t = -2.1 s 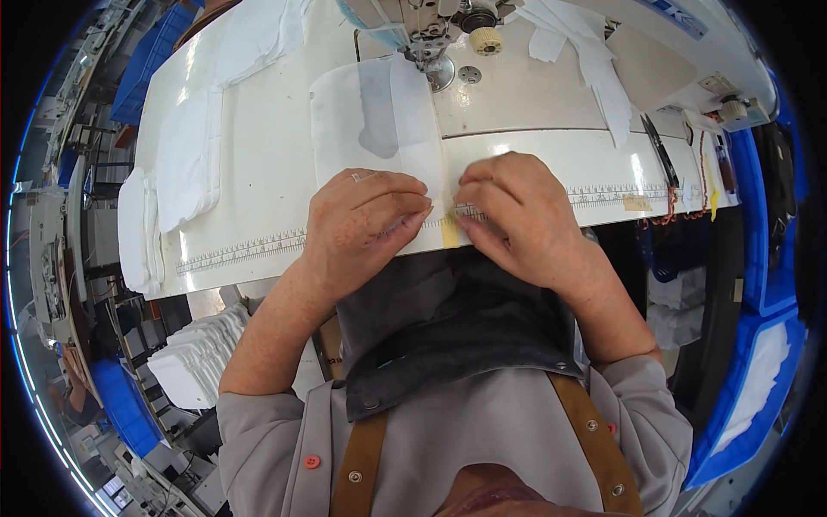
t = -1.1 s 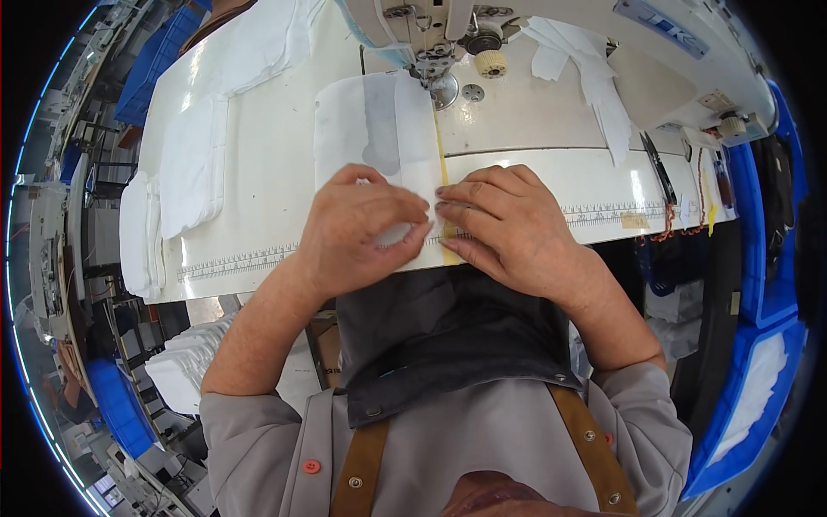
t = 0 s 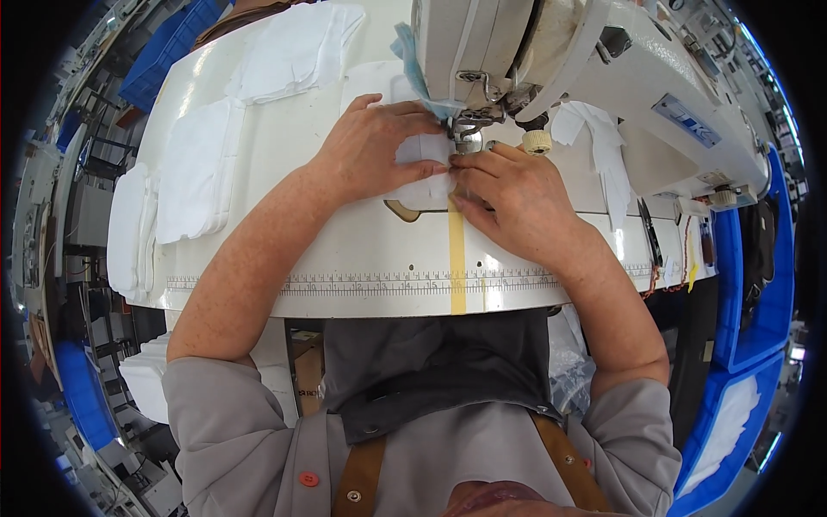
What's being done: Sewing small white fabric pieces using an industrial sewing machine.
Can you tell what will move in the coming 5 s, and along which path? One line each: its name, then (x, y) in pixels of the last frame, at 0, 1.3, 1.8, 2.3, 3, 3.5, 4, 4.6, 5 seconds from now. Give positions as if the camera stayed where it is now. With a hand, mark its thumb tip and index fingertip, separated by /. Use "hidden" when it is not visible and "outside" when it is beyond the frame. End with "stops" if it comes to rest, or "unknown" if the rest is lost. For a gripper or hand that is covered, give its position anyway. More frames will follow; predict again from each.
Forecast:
white fabric panel with edge strip: (398, 132) (354, 190) (303, 42) stops
white fabric panel: (196, 169) (196, 169) (200, 169) (203, 168) (203, 168) (205, 165) (83, 154) (355, 222) (382, 231)
left hand: (434, 170)/(434, 132) (347, 145)/(330, 137) (268, 26)/(244, 14) (218, 168)/(209, 163) (215, 166)/(214, 162) (184, 157)/(185, 156) (43, 218)/(52, 190) (353, 223)/(351, 183) (421, 269)/(407, 190)
right hand: (463, 201)/(466, 183) (469, 180)/(466, 162) (465, 187)/(459, 165) (453, 205)/(436, 186) (223, 153)/(230, 155) (233, 149)/(234, 137) (194, 214)/(186, 162) (401, 325)/(391, 291) (610, 213)/(617, 207)

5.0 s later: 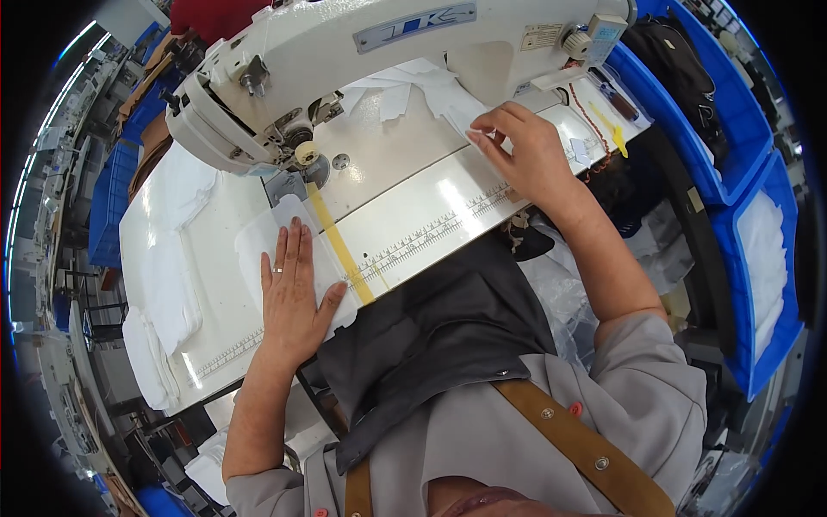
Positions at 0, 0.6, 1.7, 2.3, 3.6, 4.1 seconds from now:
white fabric panel: (295, 269) (303, 262) (284, 274) (289, 263) (284, 244) (280, 246)
narrow white fabric strip: (455, 110) (431, 84) (322, 246) (329, 241) (328, 228) (324, 230)
left hand: (343, 282)/(304, 229) (334, 268)/(301, 229) (291, 198)/(290, 193) (301, 198)/(296, 195) (314, 214)/(316, 182) (310, 221)/(313, 191)
right hand: (470, 141)/(475, 132) (448, 114)/(445, 100) (362, 276)/(329, 264) (368, 267)/(336, 248) (363, 253)/(338, 237) (359, 255)/(335, 235)

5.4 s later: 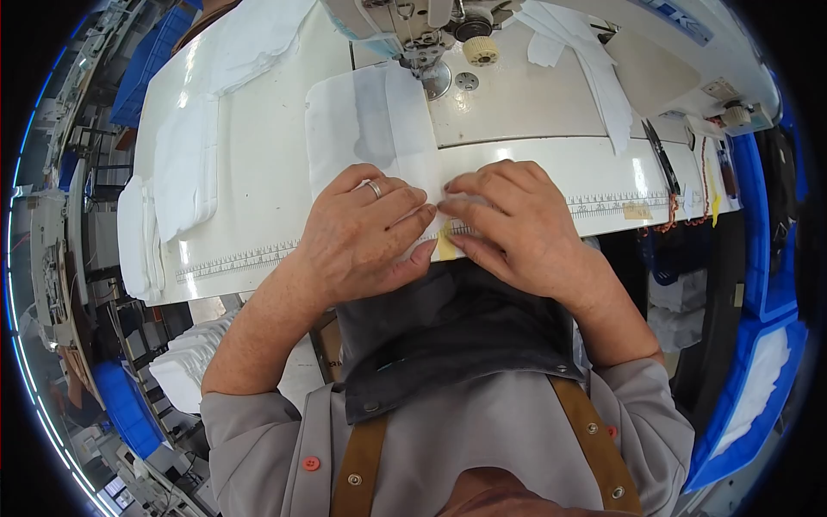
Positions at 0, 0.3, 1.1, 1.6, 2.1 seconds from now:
white fabric panel: (371, 153) (367, 155) (360, 103) (349, 67) (339, 64)
narrow white fabric strip: (412, 145) (410, 146) (398, 86) (389, 62) (374, 55)
left hand: (410, 232)/(428, 210) (418, 185)/(426, 142) (414, 152)/(418, 126) (400, 104)/(404, 82) (419, 163)/(383, 83)
right hand: (459, 241)/(455, 215) (459, 238)/(450, 217) (446, 160)/(439, 139) (435, 150)/(433, 108) (448, 128)/(440, 101)

